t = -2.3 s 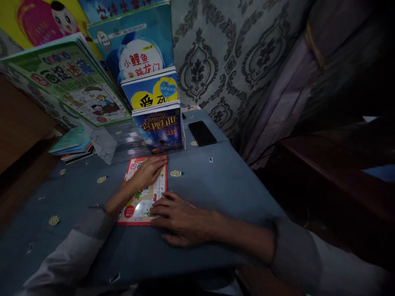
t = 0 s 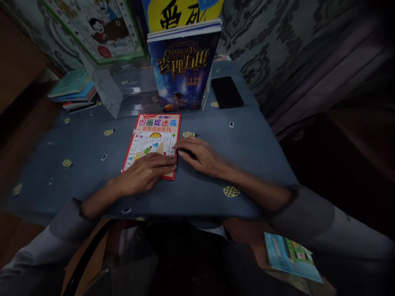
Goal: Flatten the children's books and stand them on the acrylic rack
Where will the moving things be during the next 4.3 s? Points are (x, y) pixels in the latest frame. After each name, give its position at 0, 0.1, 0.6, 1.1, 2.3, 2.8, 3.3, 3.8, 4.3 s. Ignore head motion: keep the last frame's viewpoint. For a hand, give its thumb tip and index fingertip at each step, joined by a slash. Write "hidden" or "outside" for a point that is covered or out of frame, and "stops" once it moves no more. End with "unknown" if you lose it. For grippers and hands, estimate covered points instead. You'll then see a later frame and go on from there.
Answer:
red-bordered children's picture book: (154, 144) (154, 144) (153, 143) (150, 145) (151, 145) (157, 117) (172, 162) stops
left hand: (164, 172)/(181, 170) (161, 176)/(179, 176) (158, 190)/(175, 181) (153, 199)/(156, 179) (135, 139)/(134, 140) (118, 120)/(126, 117) (146, 157)/(152, 158) (145, 158)/(149, 160) (145, 158)/(152, 155)
right hand: (179, 153)/(171, 151) (178, 154)/(171, 153) (172, 175)/(165, 175) (171, 185)/(162, 184) (168, 176)/(164, 155) (183, 128)/(181, 119) (192, 154)/(183, 154) (143, 142)/(135, 134) (187, 133)/(180, 123)

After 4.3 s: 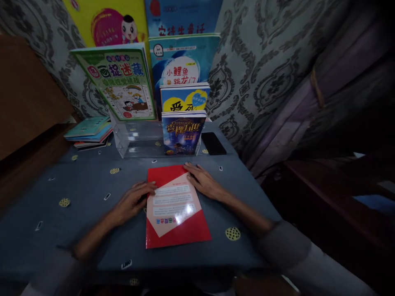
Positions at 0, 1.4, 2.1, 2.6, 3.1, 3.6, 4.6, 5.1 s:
red-bordered children's picture book: (174, 203) (175, 204) (175, 203) (175, 201) (175, 201) (175, 211) (169, 241) (172, 220)
left hand: (150, 197)/(156, 195) (187, 192)/(194, 180) (182, 202)/(189, 182) (195, 257)/(207, 224) (192, 252)/(196, 233) (177, 216)/(174, 197) (127, 245)/(153, 237) (125, 215)/(155, 210)
right hand: (187, 175)/(180, 165) (190, 172)/(182, 165) (187, 176)/(182, 167) (188, 177)/(181, 168) (187, 185)/(183, 172) (194, 228)/(188, 204) (205, 257)/(191, 241) (213, 223)/(196, 215)

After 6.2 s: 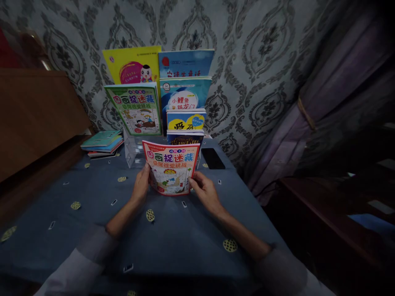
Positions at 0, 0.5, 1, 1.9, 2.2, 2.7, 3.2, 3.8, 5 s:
red-bordered children's picture book: (171, 170) (176, 172) (179, 179) (174, 173) (172, 172) (167, 192) (162, 197) (161, 198) (162, 192)
left hand: (149, 163)/(152, 178) (153, 170)/(157, 181) (156, 172)/(165, 176) (156, 171)/(159, 180) (155, 170)/(159, 174) (156, 177)/(156, 179) (153, 181)/(150, 180) (169, 185)/(175, 178) (189, 204)/(195, 195)
right hand: (188, 179)/(185, 179) (188, 185)/(185, 185) (193, 192)/(191, 184) (190, 185)/(185, 179) (189, 183)/(184, 182) (194, 178)/(185, 184) (190, 181)/(185, 183) (187, 188)/(184, 185) (191, 184)/(188, 183)

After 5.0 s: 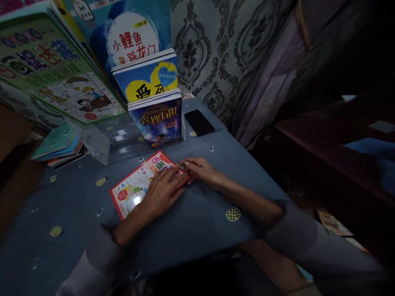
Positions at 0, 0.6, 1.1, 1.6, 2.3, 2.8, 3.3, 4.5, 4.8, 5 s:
red-bordered children's picture book: (149, 186) (149, 187) (149, 185) (156, 190) (156, 197) (127, 176) (116, 161) (65, 75) (65, 74) (78, 89)
left hand: (182, 187)/(187, 176) (181, 185)/(188, 178) (180, 185)/(186, 176) (161, 187)/(167, 178) (138, 180)/(137, 171) (57, 193)/(81, 170) (50, 177)/(70, 156) (3, 82)/(4, 61) unknown
right hand: (180, 164)/(176, 165) (179, 164)/(177, 166) (178, 173)/(177, 166) (183, 168)/(179, 158) (161, 201)/(161, 195) (134, 204)/(140, 204) (124, 168)/(114, 163) (73, 67)/(62, 57) (82, 70)/(70, 56) (81, 64)/(62, 38)

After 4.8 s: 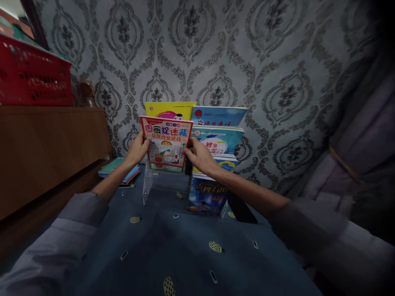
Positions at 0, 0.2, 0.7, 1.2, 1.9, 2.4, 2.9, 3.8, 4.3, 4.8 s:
red-bordered children's picture book: (167, 143) (166, 150) (166, 150) (167, 151) (168, 151) (167, 152) (166, 152) (168, 149) stops
teal paperback book: (112, 168) (112, 168) (112, 168) (112, 168) (112, 168) (112, 168) (112, 168) (112, 168) (120, 164) (117, 184)
right hand: (184, 150)/(181, 142) (187, 149)/(184, 137) (180, 157)/(179, 147) (179, 159)/(179, 146) (183, 145)/(186, 125) (180, 137)/(180, 129) (184, 137)/(182, 130) (194, 248)/(184, 239) (197, 247)/(190, 245) (196, 244)/(189, 245)

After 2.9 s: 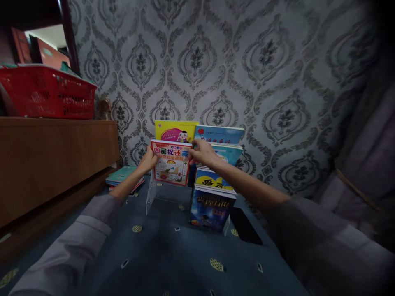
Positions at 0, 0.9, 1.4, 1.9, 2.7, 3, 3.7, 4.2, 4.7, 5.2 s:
teal paperback book: (121, 175) (121, 175) (133, 171) (131, 187) (124, 232) (130, 243) (193, 271) (202, 268) (206, 268) (206, 269)
left hand: (156, 155)/(156, 149) (127, 184)/(123, 181) (131, 182)/(129, 180) unknown
right hand: (188, 151)/(186, 144) (194, 262)/(184, 251) (197, 261)/(190, 260) (196, 257)/(189, 259) (194, 259)/(188, 259) (196, 262)/(189, 260) (210, 275)/(202, 262) (213, 274)/(203, 261) (221, 270)/(212, 249) (222, 268)/(213, 246)

